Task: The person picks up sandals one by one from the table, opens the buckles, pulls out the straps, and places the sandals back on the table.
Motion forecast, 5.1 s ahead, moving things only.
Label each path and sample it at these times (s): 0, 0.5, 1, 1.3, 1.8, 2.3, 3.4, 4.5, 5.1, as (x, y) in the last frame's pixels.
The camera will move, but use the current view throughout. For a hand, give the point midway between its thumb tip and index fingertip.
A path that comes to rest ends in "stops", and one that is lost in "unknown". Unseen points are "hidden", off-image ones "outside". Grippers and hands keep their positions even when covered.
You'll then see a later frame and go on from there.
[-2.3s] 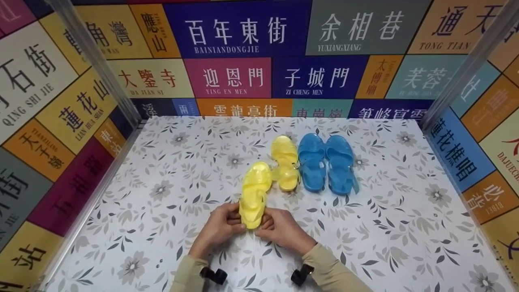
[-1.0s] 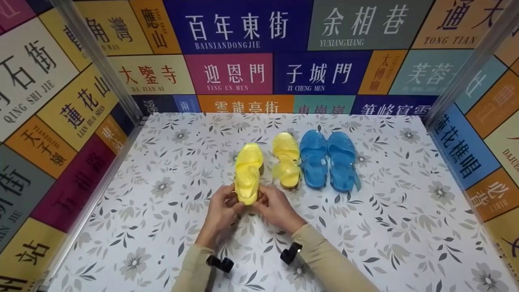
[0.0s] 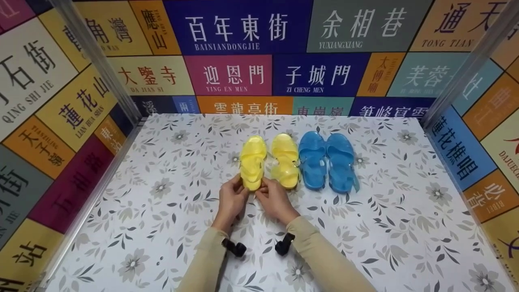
yellow jelly sandal: (285, 161) (285, 161) (285, 161) (285, 161) (285, 161) (285, 161) (285, 164) (284, 181) (284, 185)
left hand: (252, 175) (253, 171) (252, 176) (252, 185) (265, 196) (283, 189) (286, 183) (285, 203) (283, 208)
right hand: (260, 184) (261, 181) (265, 185) (272, 190) (286, 193) (300, 184) (296, 184) (296, 204) (296, 210)

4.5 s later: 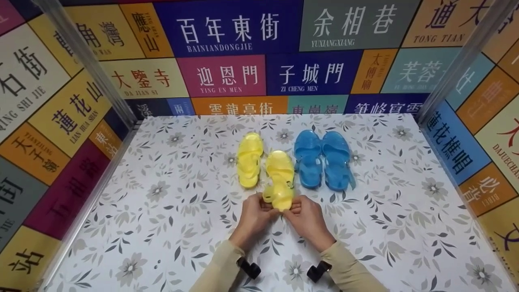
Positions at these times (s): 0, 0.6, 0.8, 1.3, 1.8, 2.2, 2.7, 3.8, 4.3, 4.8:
left hand: (281, 202) (280, 207) (279, 209) (270, 204) (296, 185) (295, 192) stops
right hand: (292, 204) (293, 209) (293, 210) (299, 206) (298, 198) stops

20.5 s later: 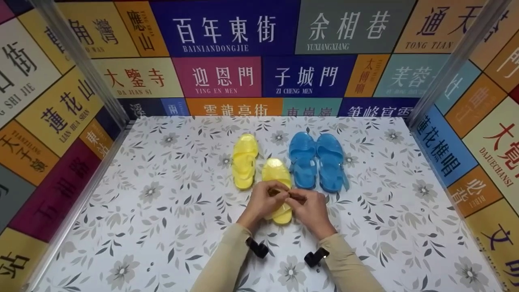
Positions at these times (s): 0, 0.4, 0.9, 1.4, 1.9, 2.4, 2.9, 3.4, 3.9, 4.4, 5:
left hand: (293, 189) (289, 189) (287, 188) (284, 194) (289, 187) (283, 187) (275, 199) (276, 204) (280, 207) (280, 207) (280, 201)
right hand: (291, 191) (291, 191) (292, 190) (292, 190) (292, 191) (291, 193) (294, 200) (291, 207) (290, 208) (290, 206) (290, 200)

